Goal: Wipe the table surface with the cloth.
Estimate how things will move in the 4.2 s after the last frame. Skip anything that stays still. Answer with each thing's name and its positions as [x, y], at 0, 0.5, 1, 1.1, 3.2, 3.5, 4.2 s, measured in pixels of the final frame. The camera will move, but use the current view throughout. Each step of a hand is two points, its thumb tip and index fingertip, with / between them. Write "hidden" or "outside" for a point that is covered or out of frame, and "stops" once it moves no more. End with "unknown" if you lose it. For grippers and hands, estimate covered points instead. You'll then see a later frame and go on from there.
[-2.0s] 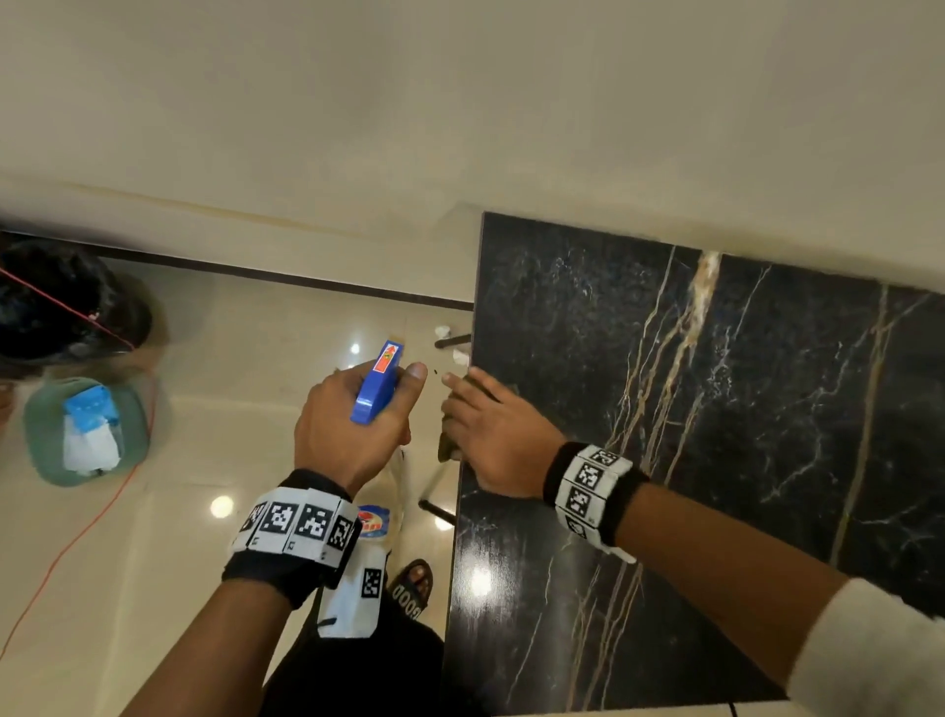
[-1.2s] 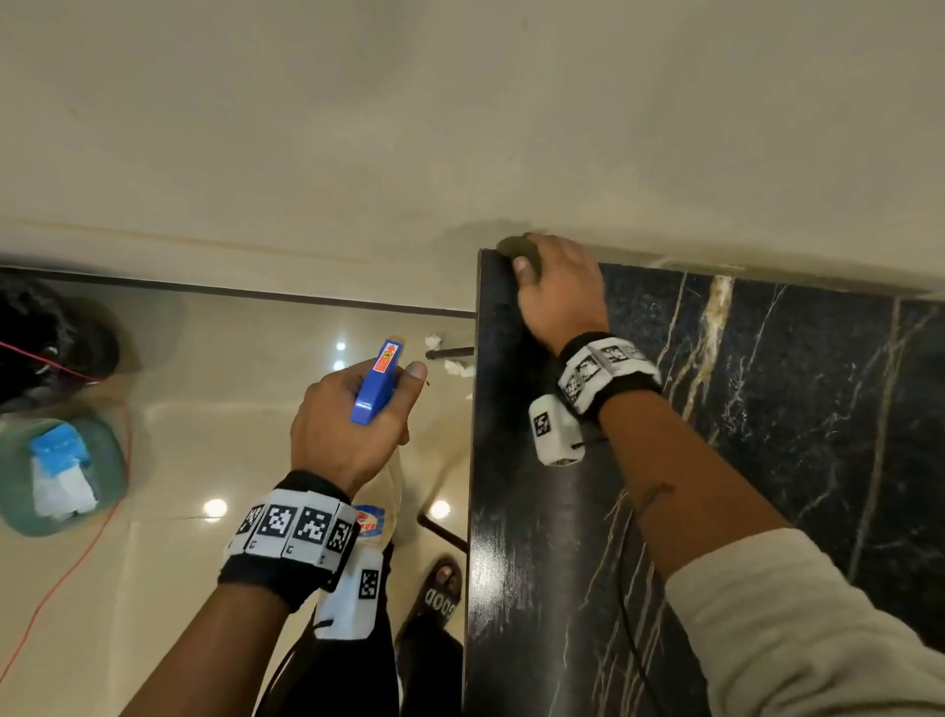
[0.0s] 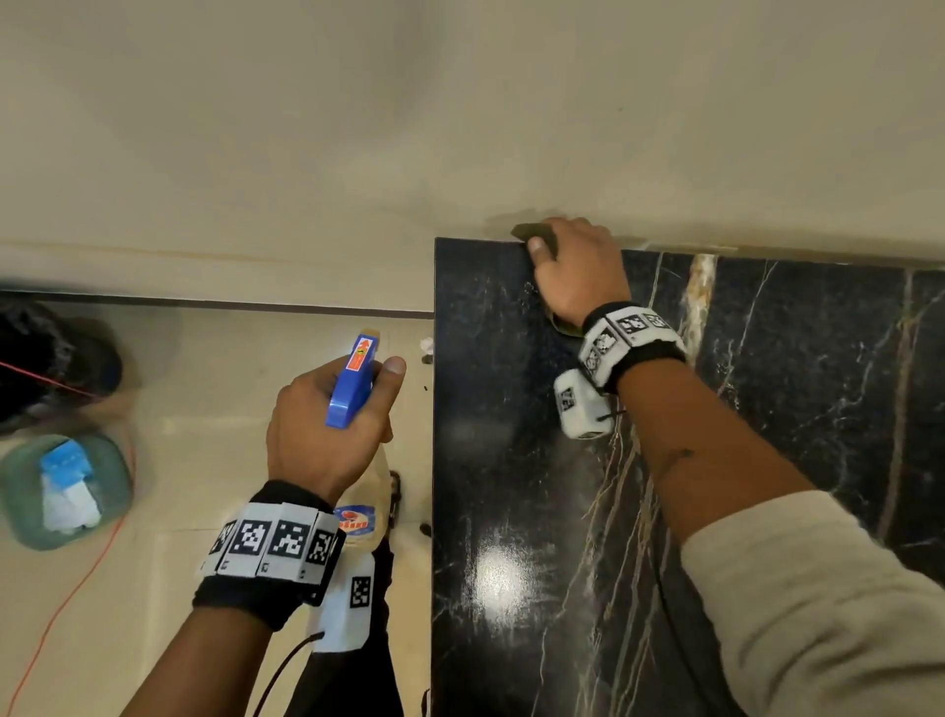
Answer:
spray bottle with blue trigger head: [351, 386] [404, 389] [436, 406] [442, 423] hidden outside outside
olive green cloth: [536, 237] [647, 246] [675, 253] [674, 255] [742, 258] [826, 251] [777, 258]
left hand: [390, 358]/[384, 406] [462, 357]/[441, 406] [497, 374]/[462, 400] [518, 369]/[485, 427] unknown
right hand: [538, 240]/[546, 233] [645, 254]/[649, 243] [670, 275]/[681, 234] [674, 276]/[686, 236] [761, 268]/[751, 242] [828, 277]/[843, 247] [795, 275]/[790, 247]

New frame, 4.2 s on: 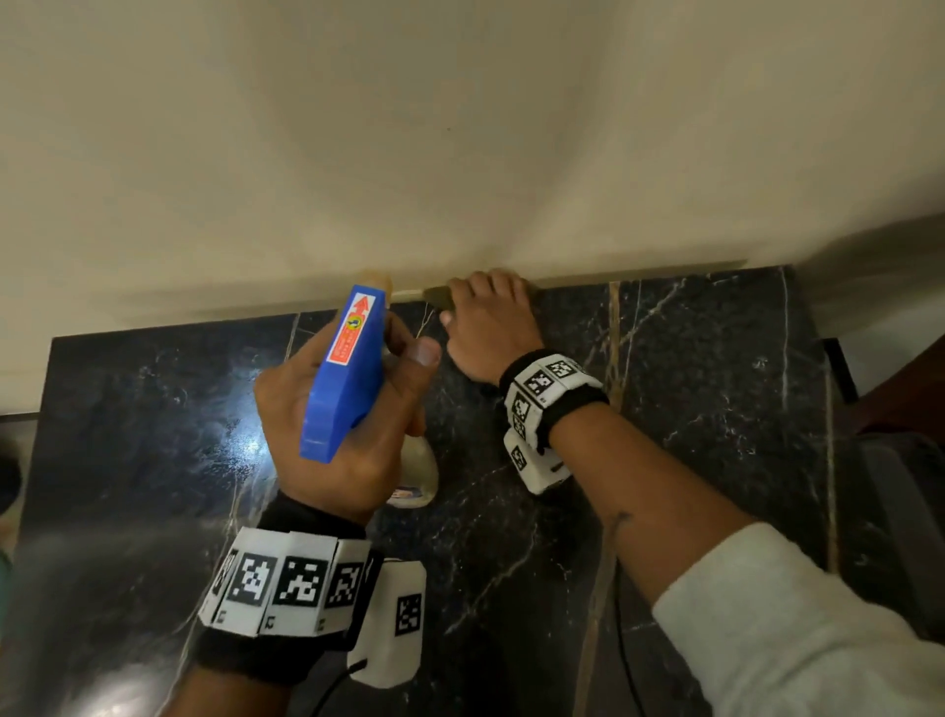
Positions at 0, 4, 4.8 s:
spray bottle with blue trigger head: [349, 377] [779, 346] [739, 314]
olive green cloth: [439, 297] [790, 289] [824, 396]
left hand: [419, 325]/[410, 350] [897, 339]/[876, 363] [809, 319]/[774, 344]
right hand: [453, 312]/[463, 283] [788, 298]/[803, 286] [824, 415]/[851, 396]

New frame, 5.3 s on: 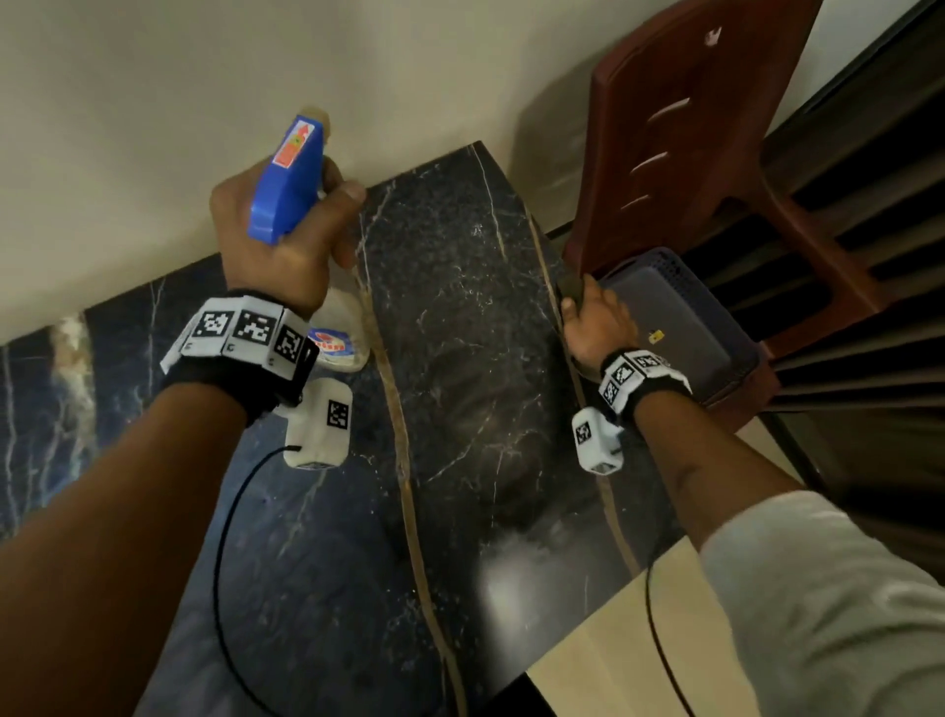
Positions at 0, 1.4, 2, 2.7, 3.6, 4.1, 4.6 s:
spray bottle with blue trigger head: [291, 186] [616, 574] [629, 573] [597, 577] [562, 648] [600, 705] [686, 684]
olive green cloth: [570, 288] [608, 345] [619, 363] [631, 377] [702, 441] [686, 515] [652, 536]
left hand: [350, 172]/[341, 194] [675, 534]/[652, 567] [692, 533]/[666, 565] [653, 532]/[633, 567] [623, 595]/[607, 634] [668, 690]/[627, 701] [751, 670]/[713, 688]
right hand: [570, 300]/[590, 278] [611, 361]/[628, 329] [620, 384]/[639, 347] [628, 389]/[638, 354] [695, 453]/[725, 430] [711, 474]/[692, 477] [700, 494]/[688, 490]

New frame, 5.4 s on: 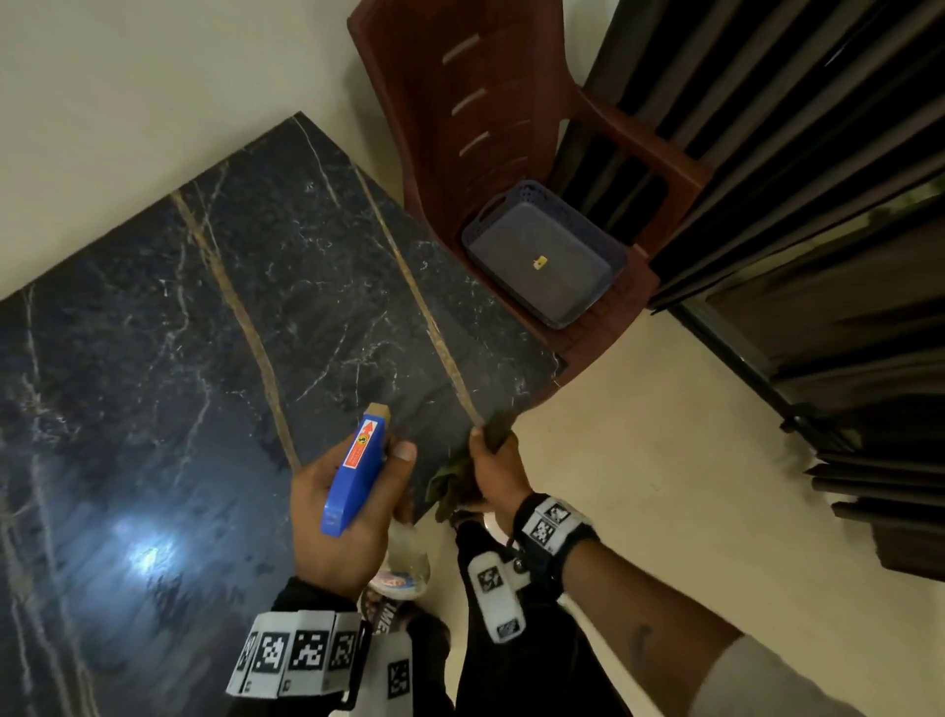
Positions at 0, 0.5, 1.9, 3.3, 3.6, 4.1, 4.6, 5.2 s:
spray bottle with blue trigger head: [356, 475] [311, 516] outside outside outside outside outside outside
olive green cloth: [459, 473] [467, 458] [377, 549] [327, 603] [238, 701] outside outside outside
left hand: [404, 449]/[399, 483] [363, 480]/[361, 514] [177, 699]/outside outside outside outside outside outside
right hand: [473, 423]/[481, 427] [467, 453]/[475, 432] [375, 533]/[381, 540] [320, 585]/[328, 600] [233, 677]/[254, 678] outside outside outside

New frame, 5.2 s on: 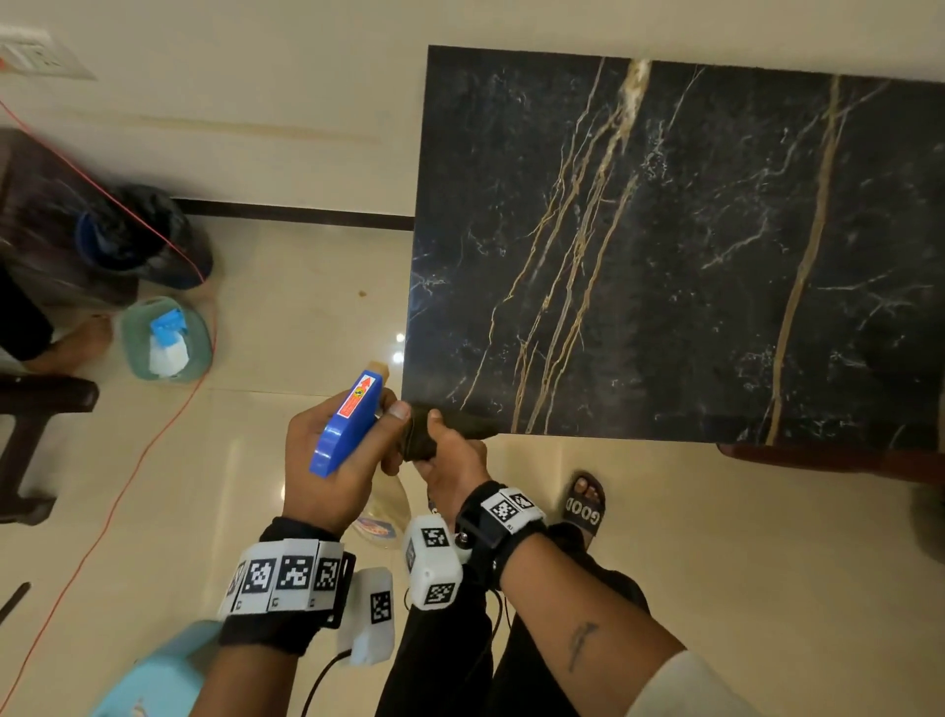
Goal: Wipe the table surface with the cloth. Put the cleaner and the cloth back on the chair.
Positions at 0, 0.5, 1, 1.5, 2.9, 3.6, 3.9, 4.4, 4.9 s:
spray bottle with blue trigger head: [347, 424] [293, 429] [307, 433] [329, 412] [727, 382] [936, 232] outside outside outside
olive green cloth: [425, 432] [397, 426] [424, 435] [439, 447] [645, 371] outside outside outside outside
left hand: [398, 403]/[395, 419] [345, 403]/[346, 418] [354, 407]/[355, 423] [380, 389]/[379, 407] [776, 350]/[762, 407] outside outside outside outside
right hand: [431, 414]/[436, 425] [401, 411]/[413, 418] [434, 425]/[439, 432] [443, 439]/[437, 434] [655, 375]/[657, 360] outside outside outside outside

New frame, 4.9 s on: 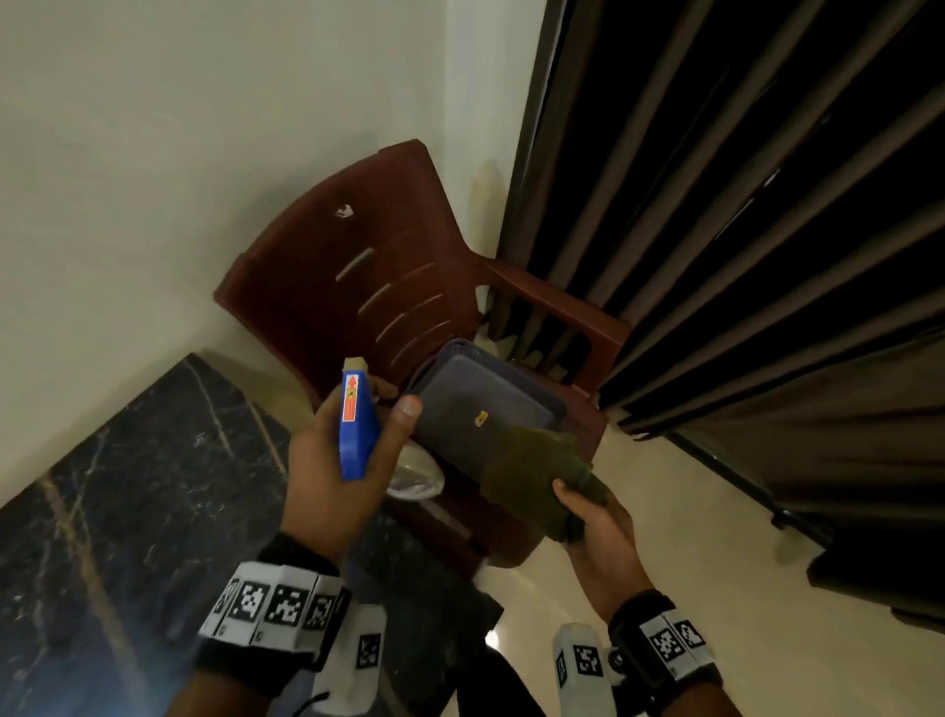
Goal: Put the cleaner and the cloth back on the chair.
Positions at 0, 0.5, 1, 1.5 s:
spray bottle with blue trigger head: [357, 427] [422, 360] [435, 363] [430, 369]
olive green cloth: [537, 479] [522, 426] [511, 440] [495, 444]
left hand: [410, 409]/[394, 412] [454, 357]/[421, 346] [462, 364]/[434, 355] [458, 376]/[411, 350]
right hand: [558, 491]/[553, 469] [531, 429]/[535, 420] [515, 447]/[517, 435] [504, 448]/[500, 423]

